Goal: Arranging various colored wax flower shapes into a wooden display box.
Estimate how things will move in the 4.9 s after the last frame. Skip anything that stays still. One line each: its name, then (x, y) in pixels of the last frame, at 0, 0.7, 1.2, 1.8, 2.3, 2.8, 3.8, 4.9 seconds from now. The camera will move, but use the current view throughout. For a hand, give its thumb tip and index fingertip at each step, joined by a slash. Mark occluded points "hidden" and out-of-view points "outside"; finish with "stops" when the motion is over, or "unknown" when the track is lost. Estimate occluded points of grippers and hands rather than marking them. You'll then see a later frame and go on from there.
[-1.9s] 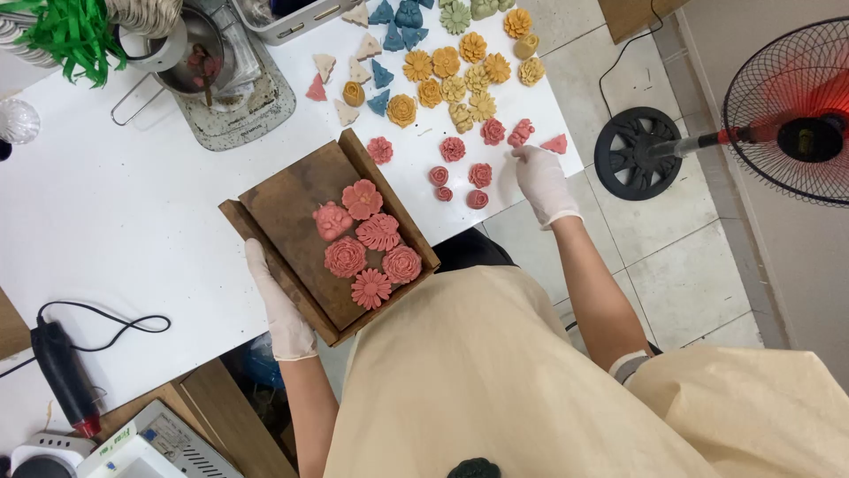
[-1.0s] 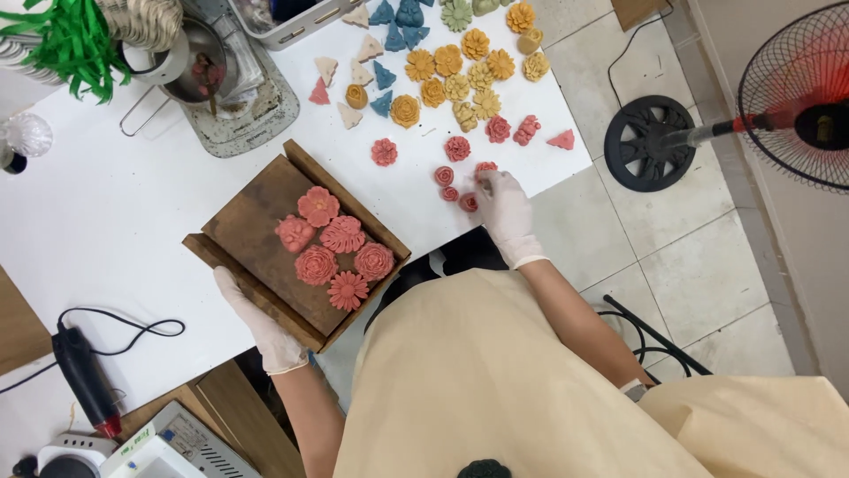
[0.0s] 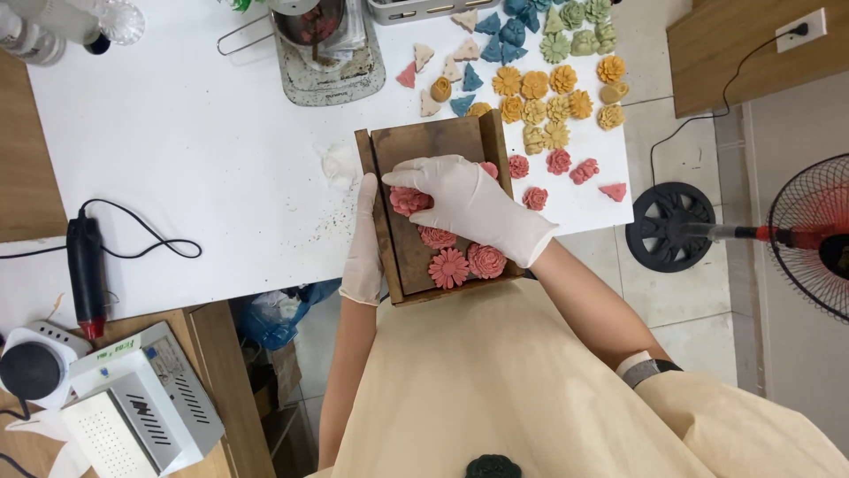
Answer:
wooden display box: (440, 206) (446, 208) (389, 200) (418, 192) (436, 178) (375, 192) (373, 191) (410, 163)
pink round-petalled wax flower: (409, 199) (412, 195) (352, 199) (387, 187) (400, 176) (339, 196) (341, 201) (375, 174)
pink wax peony: (535, 198) (534, 200) (533, 202) (464, 203) (418, 248) (559, 191) (544, 200) (544, 200)
small pink wax rose: (515, 223) (515, 223) (515, 223) (515, 223) (515, 223) (515, 223) (507, 219) (423, 248)
left hand: (369, 179)/(407, 175) (376, 168)/(425, 165) (314, 186)/(338, 177) (348, 170)/(377, 158) (358, 165)/(369, 157) (300, 183)/(321, 167) (297, 196)/(316, 176) (328, 172)/(350, 152)
right hand: (415, 214)/(388, 179) (477, 181)/(475, 132) (530, 219)/(536, 183) (463, 233)/(456, 179) (422, 268)/(410, 225) (549, 210)/(568, 179) (499, 228)/(505, 208) (426, 269)/(418, 224)

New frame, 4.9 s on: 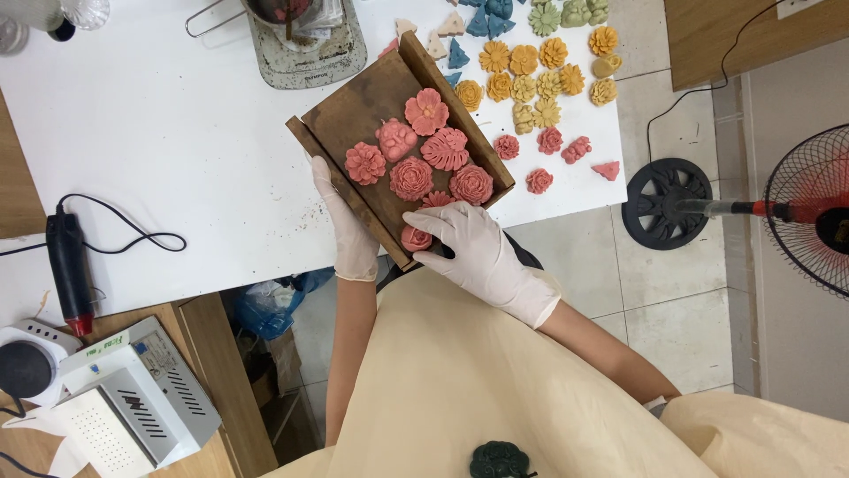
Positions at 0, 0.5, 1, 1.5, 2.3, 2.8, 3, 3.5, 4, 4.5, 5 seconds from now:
wooden display box: (401, 150) (359, 173) (329, 196) (338, 201) (340, 213) (362, 190) (386, 160) (413, 114) (418, 113) (433, 121) (418, 128)
pink round-petalled wax flower: (365, 163) (325, 187) (297, 209) (304, 214) (306, 229) (329, 204) (354, 174) (381, 132) (381, 126) (395, 129) (385, 139)
small pink wax rose: (417, 238) (581, 165) (511, 182) (512, 179) (503, 184) stops
pink wax tree: (606, 170) (606, 170) (606, 170) (606, 170) (595, 173) (583, 135) (532, 165) (431, 203) (407, 209) (421, 211) (431, 213)
left hand: (315, 164)/(338, 141) (278, 187)/(301, 159) (250, 215)/(276, 184) (258, 217)/(287, 191) (264, 235)/(290, 203) (285, 211)/(308, 181) (311, 175)/(329, 146) (330, 133)/(354, 111) (328, 115)/(360, 97) (345, 112)/(376, 99) (336, 131)/(367, 113)
right hand: (421, 259)/(411, 214) (562, 177)/(584, 156) (503, 189)/(508, 176) (505, 194)/(517, 171) (583, 181)/(594, 165) (563, 151)/(580, 132) (513, 187)/(524, 154) (418, 217)/(441, 192) (433, 230)/(421, 195) (408, 230)/(410, 190) (449, 230)/(447, 187)

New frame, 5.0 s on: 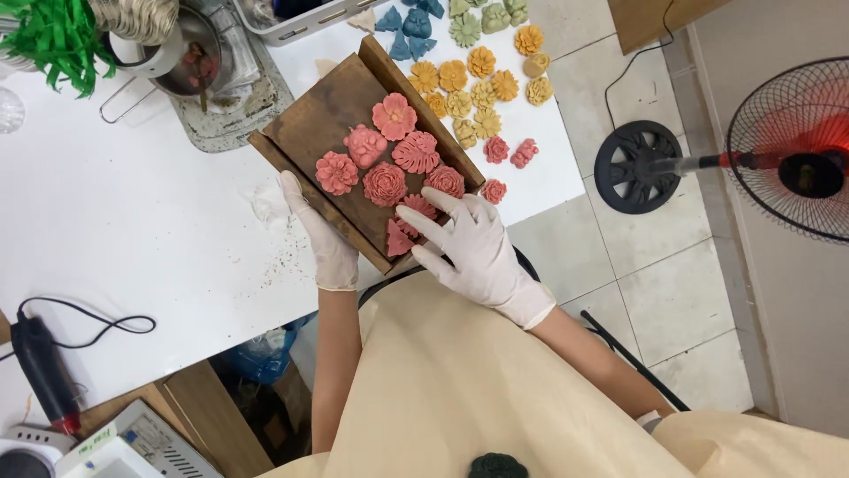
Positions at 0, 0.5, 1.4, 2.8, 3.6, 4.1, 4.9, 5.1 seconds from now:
wooden display box: (366, 153) (344, 158) (424, 142) (418, 150) (317, 180) (315, 183) (387, 158) (417, 150)
pink round-petalled wax flower: (336, 173) (316, 180) (392, 148) (386, 155) (281, 201) (279, 205) (353, 166) (388, 156)
pink wax peony: (494, 191) (494, 191) (414, 201) (405, 210) (502, 183) stops
pink wax tree: (397, 239) (387, 240) (428, 239) (422, 246) (348, 265) (349, 268) (400, 242) (424, 242)
pink open wax rose: (495, 150) (495, 150) (495, 150) (495, 150) (495, 150) (494, 146) (500, 124) (407, 202)
left hand: (283, 179)/(311, 150) (266, 190)/(277, 165) (340, 138)/(376, 122) (331, 144)/(373, 128) (232, 204)/(248, 177) (227, 213)/(245, 182) (300, 158)/(350, 132) (336, 145)/(378, 129)
right hand: (419, 252)/(404, 211) (499, 187)/(502, 163) (422, 226)/(411, 178) (422, 233)/(383, 189) (492, 198)/(498, 172) (496, 159)/(487, 127) (499, 146)/(511, 104) (418, 221)/(403, 176)

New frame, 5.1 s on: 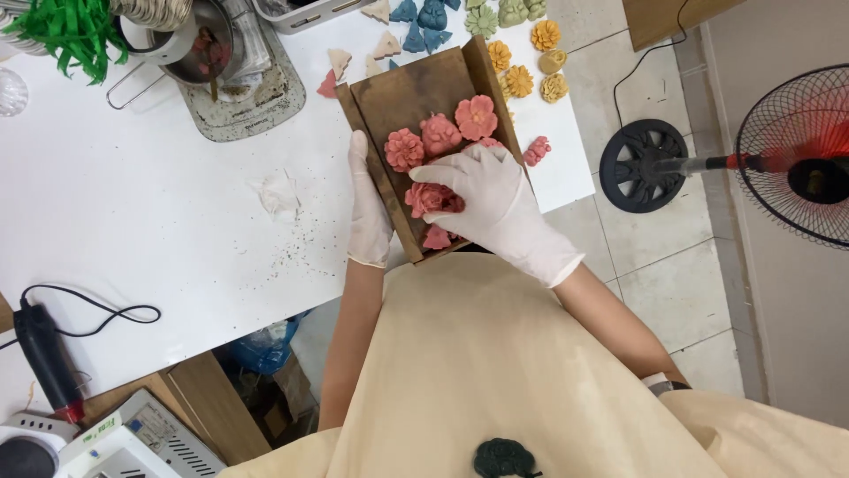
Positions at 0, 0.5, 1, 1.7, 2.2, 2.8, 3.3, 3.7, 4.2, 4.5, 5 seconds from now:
wooden display box: (432, 146) (442, 145) (427, 147) (392, 162) (425, 168) (424, 163) (360, 176) (351, 184) (437, 184) stops
pink round-petalled wax flower: (403, 150) (412, 146) (399, 150) (357, 163) (395, 186) (393, 180) (327, 196) (319, 204) (405, 191) stops
pink wax tree: (436, 239) (437, 241) (427, 239) (393, 247) (414, 252) (417, 250) (365, 257) (358, 265) (418, 259) stops
pink open wax rose: (426, 198) (421, 206) (412, 207) (375, 216) (403, 221) (406, 218) (345, 230) (338, 237) (410, 229) stops
pink wax bear figure: (537, 150) (537, 150) (537, 150) (537, 150) (537, 150) (537, 150) (537, 150) (533, 146) (410, 141) (410, 147) (413, 158)
left hand: (352, 137)/(394, 123) (362, 130)/(396, 123) (347, 133)/(390, 120) (308, 150)/(345, 134) (344, 147)/(385, 140) (344, 147)/(387, 143) (276, 170)/(306, 151) (264, 181)/(288, 163) (365, 149)/(405, 147) (366, 146)/(404, 142) (369, 150)/(416, 147)
right hand: (432, 217)/(420, 172) (430, 230)/(415, 184) (469, 195)/(466, 152) (526, 149)/(524, 123) (410, 183)/(387, 166) (406, 190)/(394, 158) (557, 155)/(562, 125) (529, 152)/(526, 136) (406, 160)/(409, 121) (412, 166)/(402, 127) (418, 153)/(405, 141)

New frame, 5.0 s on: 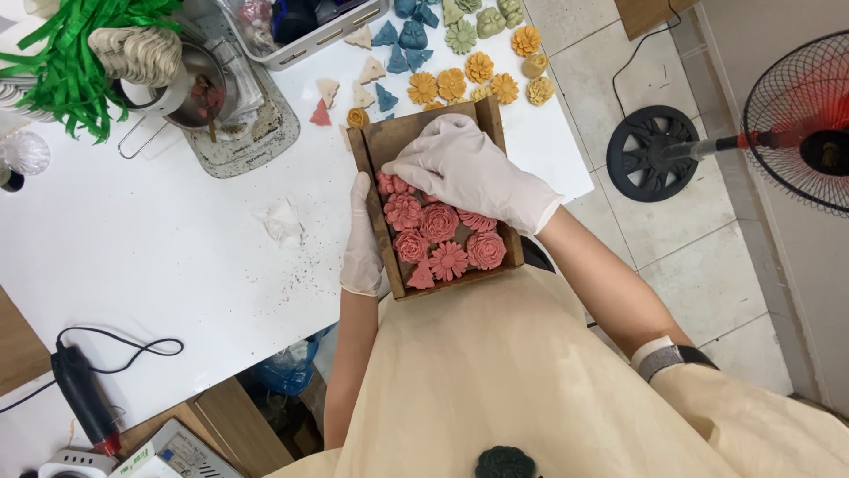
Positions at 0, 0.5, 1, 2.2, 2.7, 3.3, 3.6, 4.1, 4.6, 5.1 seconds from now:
wooden display box: (435, 199) (391, 198) (399, 214) (352, 221) (356, 220) (398, 212) (414, 212) (338, 222) (303, 234) (359, 223)
pink round-petalled wax flower: (402, 211) (362, 218) (368, 229) (324, 243) (329, 240) (367, 224) (382, 218) (308, 244) (278, 265) (331, 243)
pink wax peony: (504, 187) (504, 187) (517, 176) (368, 161) (373, 157) (422, 150) (393, 152) (348, 155) (301, 169) (376, 158)
pink wax tree: (421, 275) (392, 276) (394, 287) (359, 296) (364, 294) (390, 283) (402, 280) (347, 298) (328, 311) (366, 299)
pink open wax rose: (410, 246) (375, 251) (380, 260) (341, 272) (344, 270) (378, 256) (391, 251) (328, 274) (303, 290) (347, 274)
pink wax bear figure: (394, 182) (355, 187) (362, 198) (315, 213) (318, 211) (361, 196) (378, 190) (295, 217) (261, 238) (319, 216)
pink ruffled wax flower: (459, 170) (459, 170) (459, 170) (459, 170) (452, 172) (474, 92) (408, 151) (315, 175) (271, 195) (342, 176)
tiny pink wax rosebud: (445, 221) (445, 221) (445, 221) (445, 221) (445, 221) (445, 221) (445, 221) (445, 221) (480, 204) (515, 186)
left hand: (359, 174)/(406, 165) (311, 190)/(346, 175) (322, 201)/(357, 192) (275, 219)/(305, 200) (275, 220)/(303, 203) (321, 191)/(364, 182) (342, 184)/(383, 180) (252, 226)/(290, 201) (216, 256)/(246, 223) (275, 222)/(310, 200)
right hand: (402, 174)/(390, 163) (537, 159)/(536, 124) (499, 186)/(513, 162) (469, 217)/(465, 188) (457, 187)/(451, 157) (471, 105)/(479, 80) (409, 171)/(397, 131) (438, 124)/(430, 109) (452, 227)/(439, 219) (504, 195)/(513, 173)

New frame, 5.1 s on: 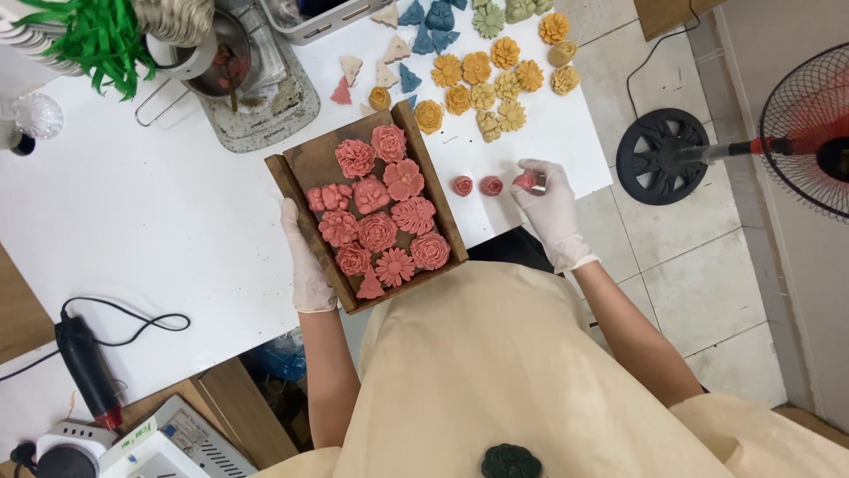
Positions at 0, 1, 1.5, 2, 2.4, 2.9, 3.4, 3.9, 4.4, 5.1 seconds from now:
wooden display box: (367, 208) (358, 220) (395, 199) (450, 190) (448, 193) (397, 208) (351, 236) (350, 234) (362, 196) (389, 159)
pink round-petalled wax flower: (338, 227) (326, 239) (361, 214) (414, 193) (413, 197) (364, 219) (326, 262) (333, 268) (342, 226) (362, 184)
pink wax peony: (389, 143) (362, 152) (412, 132) (415, 135) (418, 137) (421, 140) (346, 167) (325, 170) (348, 125) (393, 81)
pink wax tree: (370, 285) (365, 293) (391, 272) (423, 260) (421, 264) (389, 281) (375, 307) (393, 298) (396, 267) (406, 240)
pink open wax rose: (353, 259) (344, 268) (375, 245) (418, 229) (415, 232) (375, 252) (350, 286) (365, 285) (369, 249) (384, 215)
pink wax bear figure: (329, 198) (314, 212) (354, 183) (415, 161) (413, 165) (356, 189) (308, 237) (308, 248) (320, 202) (345, 156)
pink ruffled wax flower: (354, 158) (333, 171) (379, 145) (415, 142) (446, 139) (387, 152) (318, 192) (306, 200) (324, 153) (361, 105)
tiny pink wax rosebud: (525, 181) (491, 173) (491, 173) (491, 173) (491, 173) (491, 173) (491, 173) (491, 173) (491, 173) hidden
pale yellow wax daisy: (511, 116) (497, 122) (526, 119) (421, 110) (412, 122) (350, 150) (288, 203) (273, 225) (284, 179) (315, 124)
orange-yellow wax daisy: (446, 70) (446, 70) (446, 70) (446, 70) (446, 70) (446, 70) (446, 70) (412, 76) (377, 126) (382, 232)
left hand: (283, 202)/(319, 182) (273, 223)/(296, 205) (314, 185)/(353, 174) (377, 154)/(409, 150) (375, 155)/(410, 157) (316, 189)/(352, 173) (268, 252)/(295, 224) (272, 273)/(300, 234) (280, 223)/(310, 189) (303, 167)/(343, 141)
right hand: (513, 188)/(524, 167) (494, 139)/(509, 119) (522, 137)/(541, 119) (445, 129)/(424, 90) (447, 109)/(397, 103) (533, 10)/outside (476, 77)/(479, 56) (418, 99)/(443, 67) (443, 149)/(434, 102) (436, 250)/(420, 190)

